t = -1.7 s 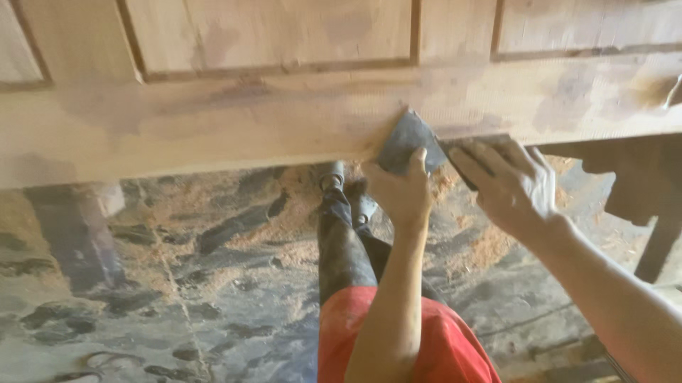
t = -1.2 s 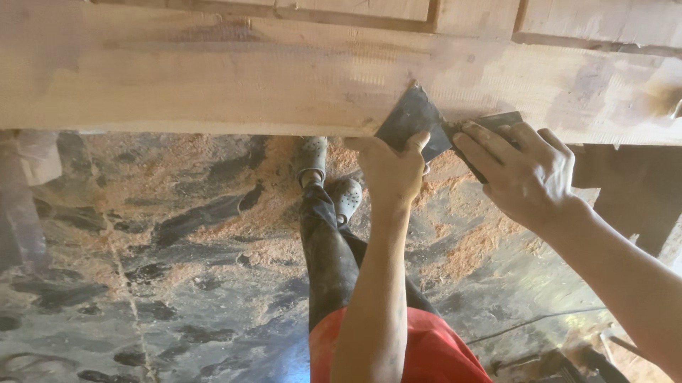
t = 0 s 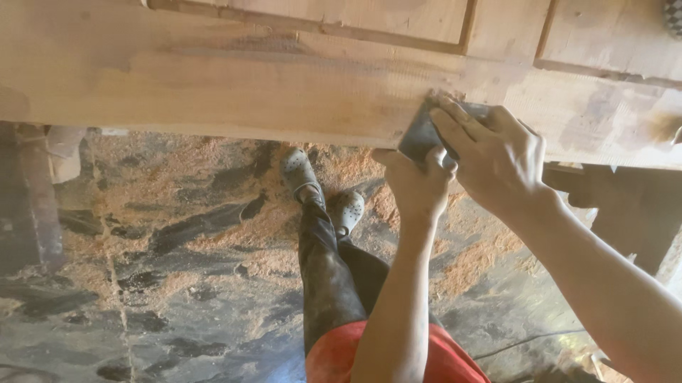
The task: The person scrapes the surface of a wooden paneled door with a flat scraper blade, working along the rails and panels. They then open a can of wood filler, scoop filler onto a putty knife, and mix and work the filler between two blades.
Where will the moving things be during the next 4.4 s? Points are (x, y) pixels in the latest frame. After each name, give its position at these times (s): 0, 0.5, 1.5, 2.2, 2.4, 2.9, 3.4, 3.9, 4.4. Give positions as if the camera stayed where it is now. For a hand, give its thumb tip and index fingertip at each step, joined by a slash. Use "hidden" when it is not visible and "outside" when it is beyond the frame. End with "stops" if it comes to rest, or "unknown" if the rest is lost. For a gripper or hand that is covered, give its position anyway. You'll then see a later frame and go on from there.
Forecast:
flat metal scraper blade: (426, 130) (420, 139) (340, 59) (489, 20) (502, 35) (315, 93) (406, 80) (408, 92) (386, 143)
flat metal scraper blade: (474, 119) (468, 134) (445, 113) (445, 113) (445, 113) (470, 90) (500, 88) (452, 136) (499, 115)
left hand: (439, 150)/(403, 144) (430, 145)/(421, 126) (404, 80)/(389, 77) (506, 39)/(492, 26) outside (362, 48)/(354, 58) (406, 70)/(416, 51) (411, 111)/(405, 87) (396, 163)/(381, 135)
right hand: (434, 126)/(422, 97) (430, 127)/(411, 94) (543, 149)/(575, 101) (544, 139)/(550, 109) (474, 139)/(489, 76) (460, 97)/(483, 33) (514, 106)/(523, 38) (445, 192)/(474, 137) (523, 136)/(521, 129)

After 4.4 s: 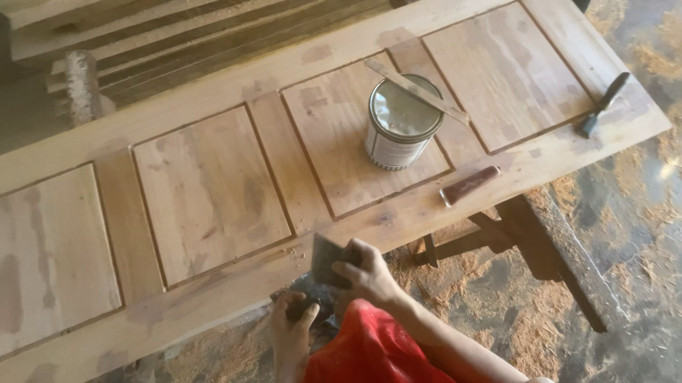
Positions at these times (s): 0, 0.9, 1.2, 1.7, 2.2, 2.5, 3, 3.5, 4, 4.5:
flat metal scraper blade: (306, 298) (299, 296) (310, 293) (311, 298) (305, 291) (316, 289) (311, 285) (304, 289) (290, 295) (288, 291)
flat metal scraper blade: (332, 262) (355, 267) (367, 267) (351, 278) (326, 270) (311, 262) (317, 269) (301, 264) (302, 270) (295, 274)
left hand: (317, 306)/(303, 295) (305, 303)/(303, 286) (318, 295)/(320, 278) (302, 291)/(298, 293) (311, 294)/(295, 293) (324, 296)/(313, 298) (320, 293)/(311, 295) (313, 291)/(310, 290) (296, 290)/(283, 286) (292, 288)/(277, 285)
right hand: (338, 269)/(343, 263) (362, 264)/(349, 248) (394, 229)/(371, 240) (335, 288)/(330, 281) (315, 289)/(307, 283) (303, 280)/(296, 279) (299, 286)/(294, 284) (294, 286)/(292, 286) (284, 283)/(277, 280) (269, 285)/(264, 282)

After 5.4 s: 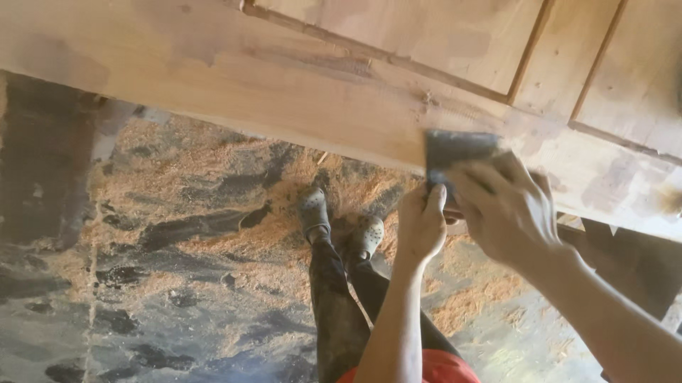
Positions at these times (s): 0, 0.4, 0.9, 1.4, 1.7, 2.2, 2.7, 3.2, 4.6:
flat metal scraper blade: (456, 157) (453, 155) (444, 163) (437, 141) (441, 143) (414, 168) (385, 172) (380, 163) (408, 151)
flat metal scraper blade: (506, 181) (510, 172) (513, 158) (485, 157) (471, 166) (459, 125) (484, 168) (456, 173) (477, 173)
left hand: (444, 173)/(462, 184) (449, 168)/(466, 177) (436, 180)/(438, 188) (422, 170)/(435, 185) (429, 172)/(440, 179) (424, 189)/(442, 193) (405, 164)/(425, 192) (366, 189)/(378, 169) (410, 163)/(430, 171)
right hand: (453, 184)/(447, 171) (447, 163)/(439, 154) (470, 171)/(465, 159) (433, 176)/(428, 170) (421, 176)/(415, 168) (423, 143)/(420, 137) (457, 179)/(453, 169) (419, 192)/(419, 179) (425, 170)/(413, 160)

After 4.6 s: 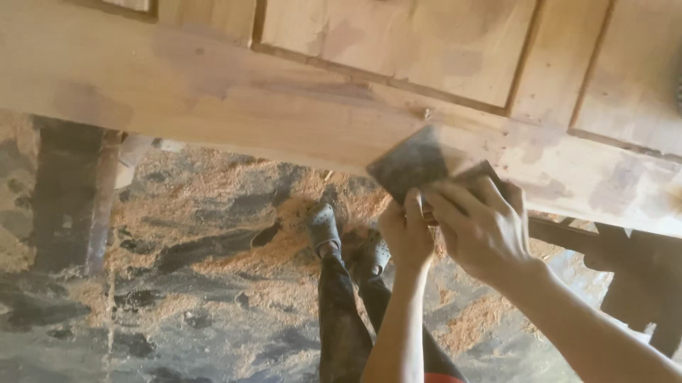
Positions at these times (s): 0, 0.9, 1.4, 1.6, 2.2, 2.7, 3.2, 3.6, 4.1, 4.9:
flat metal scraper blade: (410, 166) (405, 167) (402, 164) (399, 174) (383, 157) (362, 165) (366, 162) (371, 145) (371, 158) (361, 147)
flat metal scraper blade: (477, 184) (455, 142) (448, 143) (440, 130) (451, 131) (397, 103) (367, 107) (384, 114) (376, 117) (422, 120)
left hand: (413, 177)/(433, 184) (396, 178)/(406, 182) (399, 169)/(411, 173) (419, 180)/(426, 180) (377, 161)/(369, 159) (356, 160)/(354, 159) (389, 166)/(395, 169) (379, 166)/(389, 169) (385, 171)/(382, 165) (336, 155)/(333, 159)
right hand: (427, 183)/(415, 174) (408, 160)/(402, 149) (392, 145)/(384, 136) (379, 125)/(372, 113) (405, 158)/(391, 152) (361, 158)/(351, 148) (338, 159)/(315, 136) (363, 161)/(350, 150) (366, 160)/(353, 151) (407, 156)/(394, 148)

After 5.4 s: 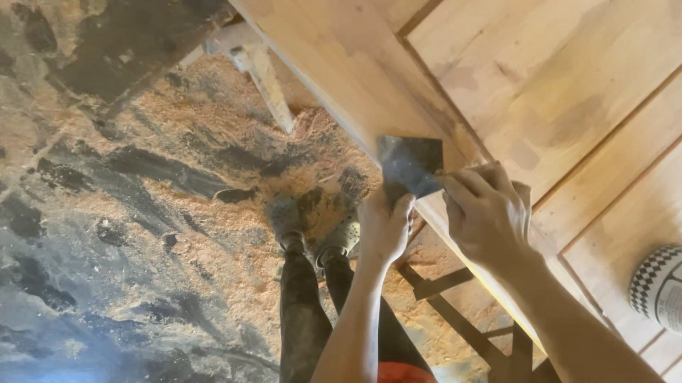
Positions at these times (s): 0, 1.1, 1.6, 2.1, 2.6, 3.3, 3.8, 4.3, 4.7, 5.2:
flat metal scraper blade: (410, 166) (412, 156) (406, 162) (414, 152) (393, 176) (361, 230) (524, 353) (555, 336) (602, 271) outside
flat metal scraper blade: (485, 181) (471, 138) (442, 113) (455, 151) (427, 122) (504, 284) (560, 245) (555, 259) (461, 335) (588, 341)
left hand: (409, 194)/(408, 197) (408, 178)/(411, 181) (413, 179)/(406, 186) (411, 181)/(410, 188) (387, 200)/(388, 194) (374, 219)/(384, 191) outside/(531, 270) outside/(553, 294) (613, 368)/(613, 229) outside
right hand: (443, 178)/(438, 166) (423, 159)/(414, 150) (412, 157)/(405, 145) (407, 162)/(401, 156) (393, 130)/(385, 121) (530, 282)/(528, 276) (583, 258)/(566, 241) (590, 272)/(551, 244) (494, 321)/(477, 297) (627, 355)/(608, 324)

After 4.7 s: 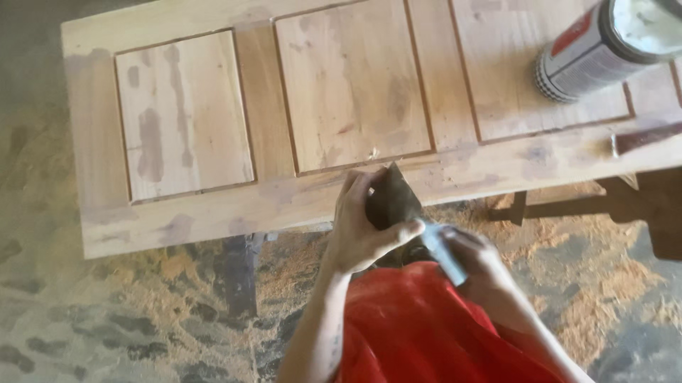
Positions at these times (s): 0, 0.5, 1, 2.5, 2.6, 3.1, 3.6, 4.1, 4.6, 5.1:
flat metal scraper blade: (392, 202) (479, 250) (467, 212) (489, 216) (484, 215) (497, 227) (473, 252) (489, 233) (472, 251) (473, 278)
flat metal scraper blade: (443, 253) (484, 196) (463, 284) (467, 233) (462, 233) (413, 214) (469, 230) (435, 216) (398, 238) (368, 247)
left hand: (419, 231)/(393, 177) (497, 302)/(485, 217) (494, 261)/(481, 195) (461, 293)/(478, 197) (469, 306)/(474, 188) (409, 247)/(428, 178) (457, 287)/(470, 180) (427, 243)/(441, 176) (396, 237)/(407, 229) (371, 249)/(370, 245)
right hand: (447, 232)/(434, 229) (505, 183)/(489, 176) (478, 244)/(464, 245) (479, 253)/(490, 256) (473, 250)/(504, 240) (507, 247)/(508, 232) (477, 269)/(492, 251) (496, 243)/(499, 216) (477, 254)/(476, 231) (518, 267)/(471, 263)

